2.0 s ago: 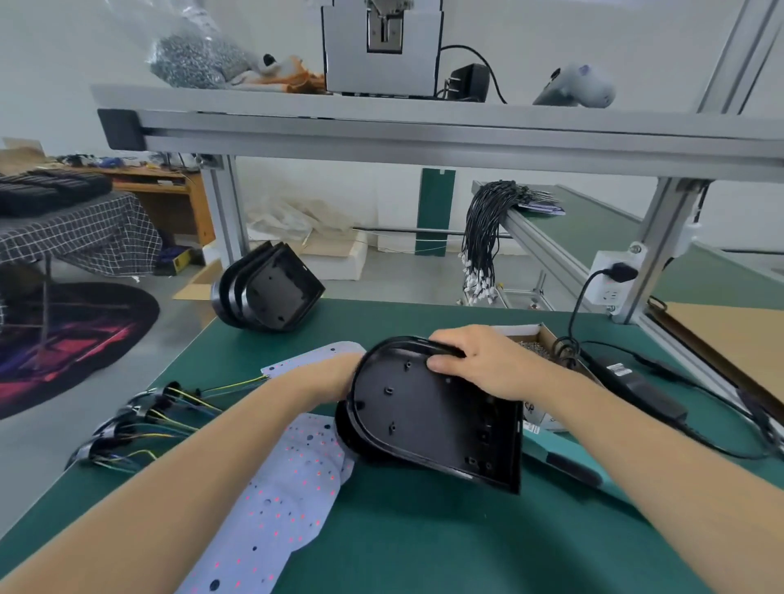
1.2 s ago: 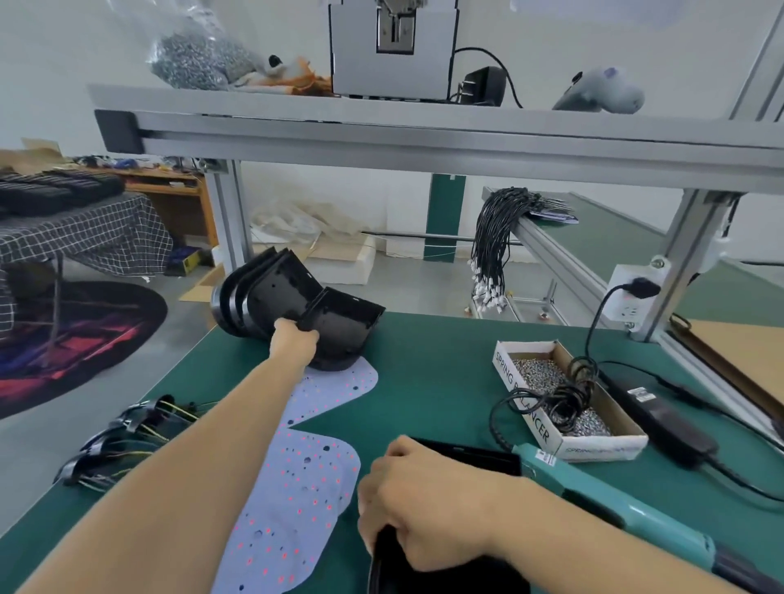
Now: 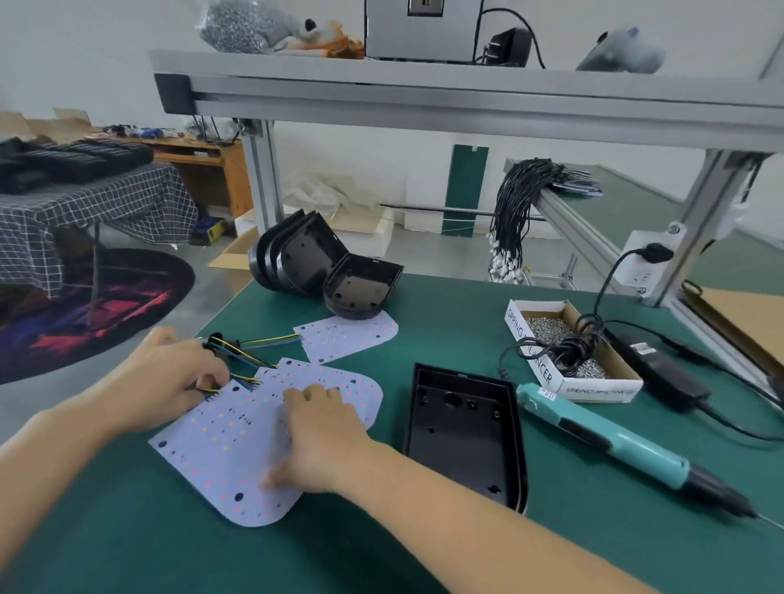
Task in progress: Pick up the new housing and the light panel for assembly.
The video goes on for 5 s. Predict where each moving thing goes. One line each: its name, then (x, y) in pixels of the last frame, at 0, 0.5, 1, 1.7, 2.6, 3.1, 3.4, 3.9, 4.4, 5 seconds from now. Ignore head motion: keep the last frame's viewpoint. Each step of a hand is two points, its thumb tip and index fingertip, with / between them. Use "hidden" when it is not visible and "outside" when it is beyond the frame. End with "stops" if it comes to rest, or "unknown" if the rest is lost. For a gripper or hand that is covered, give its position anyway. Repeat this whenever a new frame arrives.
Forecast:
black plastic housing: (466, 441) (466, 441) (466, 441) (466, 441) (451, 447) (440, 378) (449, 363) (453, 363) (464, 382) (454, 341)
white LED panel with cable: (230, 453) (290, 386) (612, 434) (592, 462) (622, 504) (603, 516) (605, 517) (602, 515) (594, 519) (560, 488)
left hand: (203, 390)/(224, 388) (208, 349)/(212, 308) (200, 222)/(211, 206) (536, 349)/(541, 347) (436, 412)/(430, 412) (410, 346)/(408, 326) (412, 325)/(403, 275) (418, 327)/(413, 285) (443, 339)/(452, 313) (426, 321)/(425, 309)
right hand: (266, 470)/(288, 402) (312, 332)/(294, 328) (584, 391)/(564, 386) (581, 428)/(571, 427) (510, 290)/(497, 302) (487, 322)/(481, 336) (483, 300)/(500, 327) (501, 275)/(536, 321) (443, 307)/(460, 309) (492, 362)/(500, 325)

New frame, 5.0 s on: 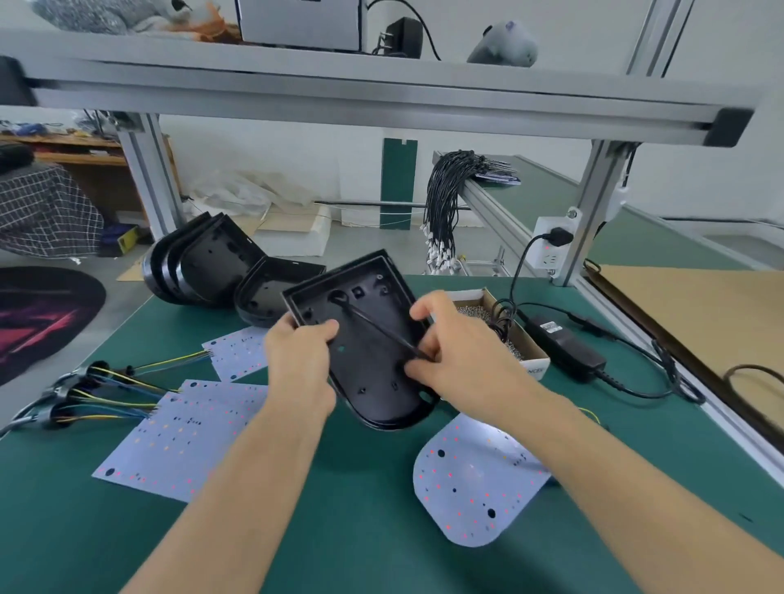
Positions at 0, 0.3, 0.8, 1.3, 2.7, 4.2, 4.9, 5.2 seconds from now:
black plastic housing: (365, 343) (374, 356) (401, 388) (426, 396) (383, 414) (394, 399) (347, 429) (345, 427)
white LED panel with cable: (478, 475) (476, 428) (476, 434) (497, 447) (486, 344) (483, 390) (460, 375) (462, 383)
left hand: (337, 324)/(333, 312) (337, 327)/(336, 314) (370, 352)/(376, 330) (395, 357)/(407, 335) (344, 369)/(341, 362) (361, 367)/(353, 339) (328, 388)/(329, 355) (335, 405)/(342, 349)
right hand: (404, 360)/(408, 321) (488, 356)/(495, 376) (590, 417)/(569, 392) (622, 453)/(628, 477) (462, 208)/(509, 208) (393, 233)/(414, 281) (316, 348)/(328, 352) (333, 339)/(346, 344)

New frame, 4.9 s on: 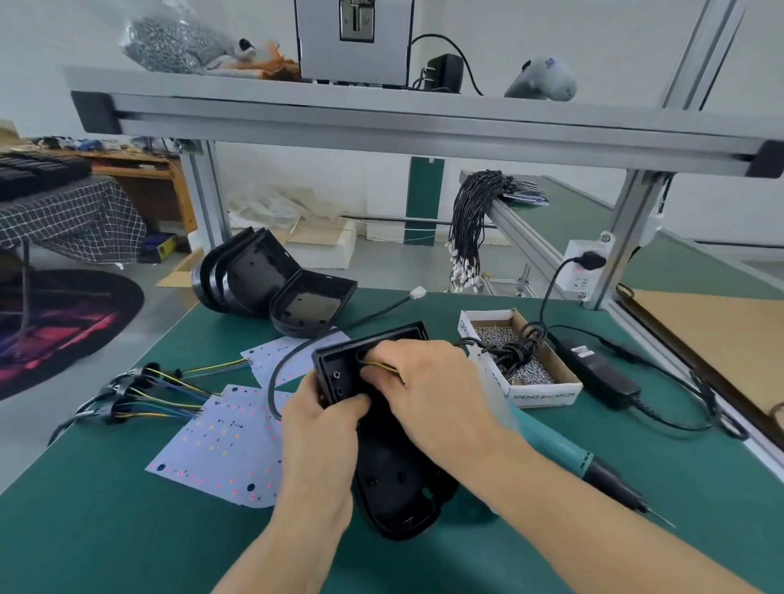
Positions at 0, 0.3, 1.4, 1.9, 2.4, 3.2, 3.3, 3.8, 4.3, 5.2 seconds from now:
black plastic housing: (386, 441) (384, 439) (357, 402) (386, 415) (346, 452) (367, 464) (349, 497) (323, 472) (318, 437) (355, 448)
white LED panel with cable: (492, 394) (494, 403) (440, 426) (464, 463) (411, 441) (423, 435) (409, 461) (387, 529) (392, 456) (416, 429)
left hand: (367, 400)/(372, 369) (373, 417)/(384, 363) (353, 366)/(357, 340) (382, 388)/(398, 344) (344, 388)/(344, 371) (404, 430)/(392, 393) (373, 439)/(365, 415) (362, 522)/(393, 449) (347, 400)/(347, 387) (341, 348)/(374, 366)
right hand: (359, 361)/(369, 365) (374, 354)/(386, 359) (421, 278)/(404, 282) (400, 351)/(383, 357) (412, 418)/(425, 436) (406, 551)/(398, 496) (361, 588)/(359, 529) (371, 299)/(362, 322) (471, 376)/(489, 386) (445, 411)/(451, 413)

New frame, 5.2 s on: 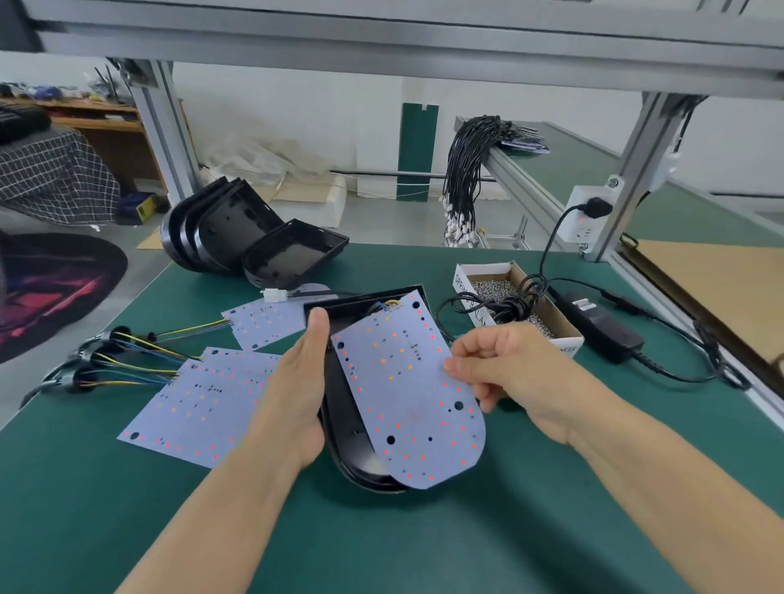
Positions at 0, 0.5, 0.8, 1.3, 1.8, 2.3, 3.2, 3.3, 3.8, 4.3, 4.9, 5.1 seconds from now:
black plastic housing: (343, 410) (334, 414) (339, 416) (378, 387) (383, 398) (384, 404) (401, 420) (396, 421) (399, 435) (421, 418) (375, 429) (380, 415)
white LED panel with cable: (408, 389) (388, 374) (393, 385) (382, 383) (383, 398) (385, 402) (407, 423) (401, 422) (406, 448) (421, 438) (391, 460) (394, 435)
left hand: (324, 305)/(362, 324) (299, 299)/(355, 317) (313, 284)/(362, 312) (319, 294)/(372, 312) (359, 327)/(362, 326) (368, 331)/(366, 331) (402, 365)/(406, 334) (387, 364)/(395, 335) (387, 385)/(398, 352) (424, 378)/(424, 346) (365, 402)/(382, 360) (378, 387)/(393, 345)
right hand: (438, 370)/(445, 372) (425, 357)/(431, 358) (415, 341)/(410, 346) (417, 338)/(449, 358) (413, 328)/(406, 332) (410, 331)/(409, 334) (404, 317)/(366, 341) (404, 342)/(374, 348) (420, 321)/(409, 328) (428, 290)/(402, 316) (392, 308)/(388, 338) (393, 303)/(390, 315)

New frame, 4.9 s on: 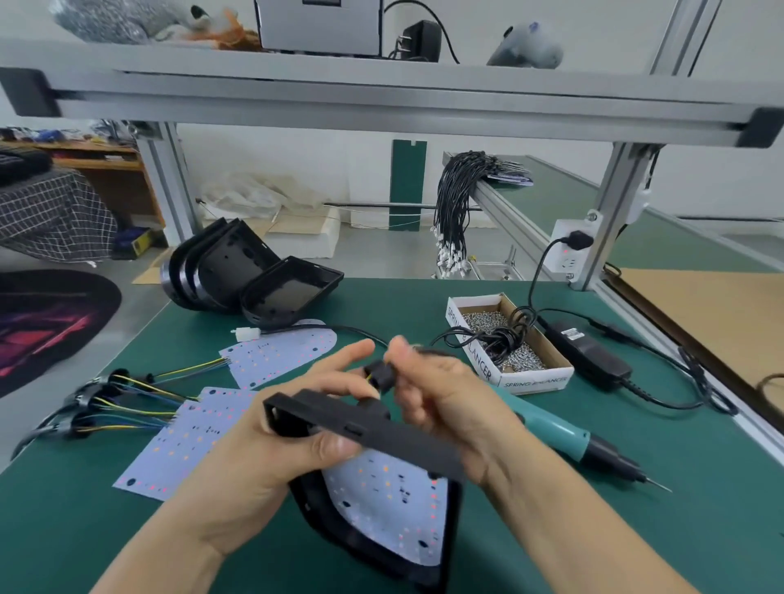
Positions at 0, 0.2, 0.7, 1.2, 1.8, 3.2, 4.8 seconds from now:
black plastic housing: (374, 472) (379, 459) (405, 441) (393, 424) (410, 451) (406, 450) (392, 447)
white LED panel with cable: (390, 502) (392, 476) (426, 472) (407, 448) (427, 489) (401, 474) (391, 474)
left hand: (364, 446)/(379, 402) (376, 432)/(389, 387) (403, 412)/(416, 372) (388, 404)/(397, 362) (396, 422)/(411, 376) (412, 441)/(385, 408) (387, 443)/(372, 405)
right hand: (387, 349)/(384, 378) (388, 344)/(386, 356) (417, 322)/(424, 352) (397, 315)/(402, 337) (408, 306)/(410, 344) (406, 379)/(388, 396) (373, 378)/(387, 406)

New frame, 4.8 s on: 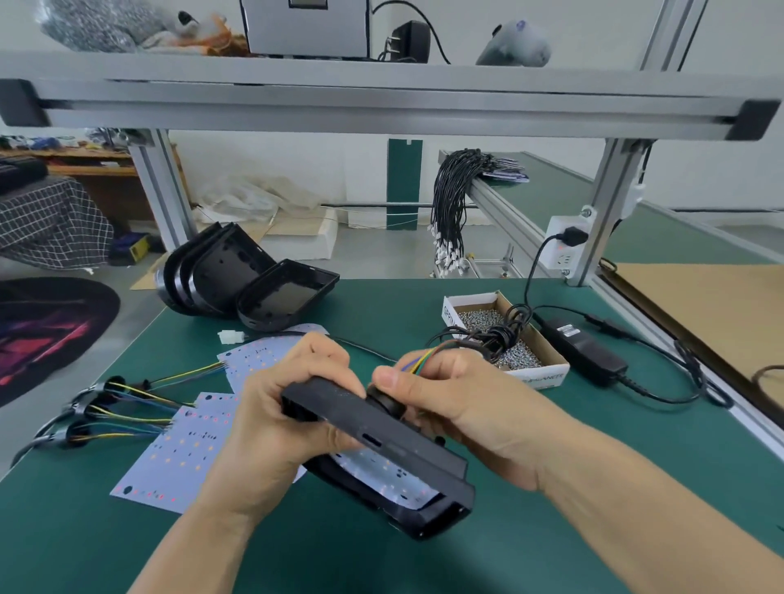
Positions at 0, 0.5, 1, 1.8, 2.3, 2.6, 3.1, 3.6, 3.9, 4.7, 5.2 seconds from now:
black plastic housing: (382, 451) (328, 452) (345, 458) (365, 449) (362, 432) (368, 431) (364, 435) (360, 432) (365, 429) (393, 471) (402, 492)
white LED panel with cable: (382, 478) hidden hidden (370, 457) (368, 438) (369, 440) (366, 447) (364, 436) (365, 435) hidden hidden
left hand: (376, 447)/(363, 408) (309, 351)/(322, 365) (326, 346)/(336, 377) (375, 412)/(363, 365) (363, 394)/(362, 353) (372, 392)/(369, 346) (366, 394)/(362, 369) (361, 404)/(356, 348) (374, 395)/(362, 348) (381, 456)/(352, 422) (399, 461)/(373, 437)
right hand: (364, 381)/(378, 409) (325, 338)/(331, 361) (335, 352)/(330, 363) (376, 369)/(344, 363) (361, 353)/(350, 375) (374, 426)/(370, 358) (371, 419)/(346, 363) (366, 415)/(349, 345) (373, 409)/(356, 350) (388, 417)/(385, 418) (398, 421)/(378, 431)

